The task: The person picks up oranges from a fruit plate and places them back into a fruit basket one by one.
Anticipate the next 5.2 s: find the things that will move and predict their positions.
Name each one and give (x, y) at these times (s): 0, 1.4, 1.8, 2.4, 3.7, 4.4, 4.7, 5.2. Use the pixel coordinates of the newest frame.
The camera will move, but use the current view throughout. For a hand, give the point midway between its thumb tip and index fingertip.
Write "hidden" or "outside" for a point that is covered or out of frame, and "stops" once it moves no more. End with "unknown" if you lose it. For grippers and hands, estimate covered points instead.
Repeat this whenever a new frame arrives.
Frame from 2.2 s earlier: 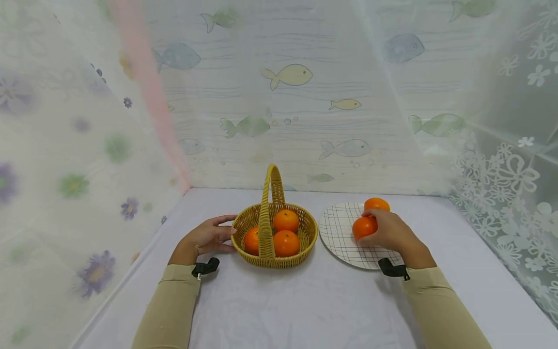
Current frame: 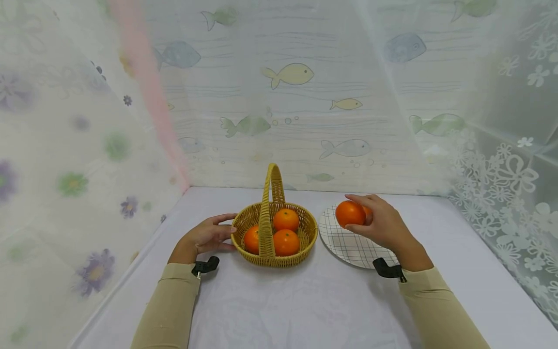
orange: (350, 214) (329, 217) (319, 218) (309, 219) (300, 221) (297, 224) stops
right hand: (344, 213) (324, 214) (316, 219) (305, 219) (297, 221) (294, 225) stops

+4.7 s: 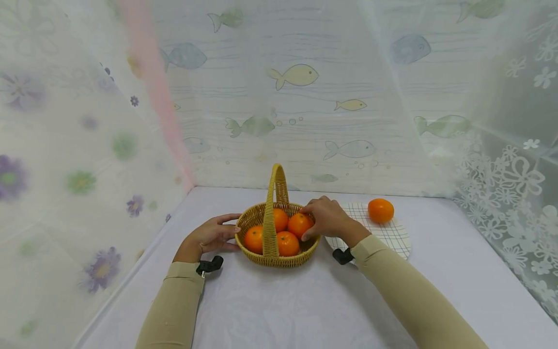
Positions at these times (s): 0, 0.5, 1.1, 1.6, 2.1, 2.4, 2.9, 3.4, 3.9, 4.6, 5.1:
orange: (381, 211) (381, 211) (381, 211) (381, 211) (381, 211) (381, 211) (381, 211) (379, 210) (379, 211) (377, 206) (375, 202)
right hand: (297, 227) (297, 226) (310, 219) (329, 211) (346, 208) (355, 208) (367, 209) (371, 210) (375, 210) (373, 204) (371, 198)

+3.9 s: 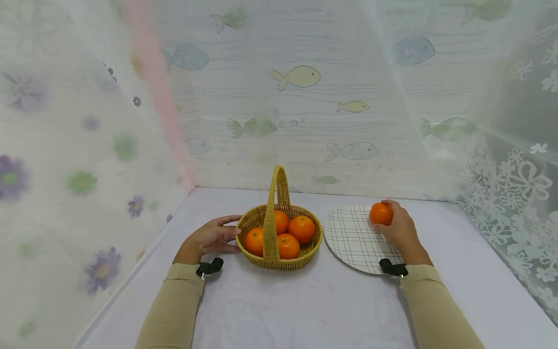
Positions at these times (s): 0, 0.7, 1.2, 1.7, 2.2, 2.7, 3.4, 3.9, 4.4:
orange: (381, 214) (378, 209) (377, 205) (368, 205) (356, 204) (344, 208) (327, 218) (318, 223) (308, 227)
right hand: (377, 213) (375, 207) (374, 201) (363, 202) (350, 203) (338, 208) (321, 217) (312, 221) (304, 225)

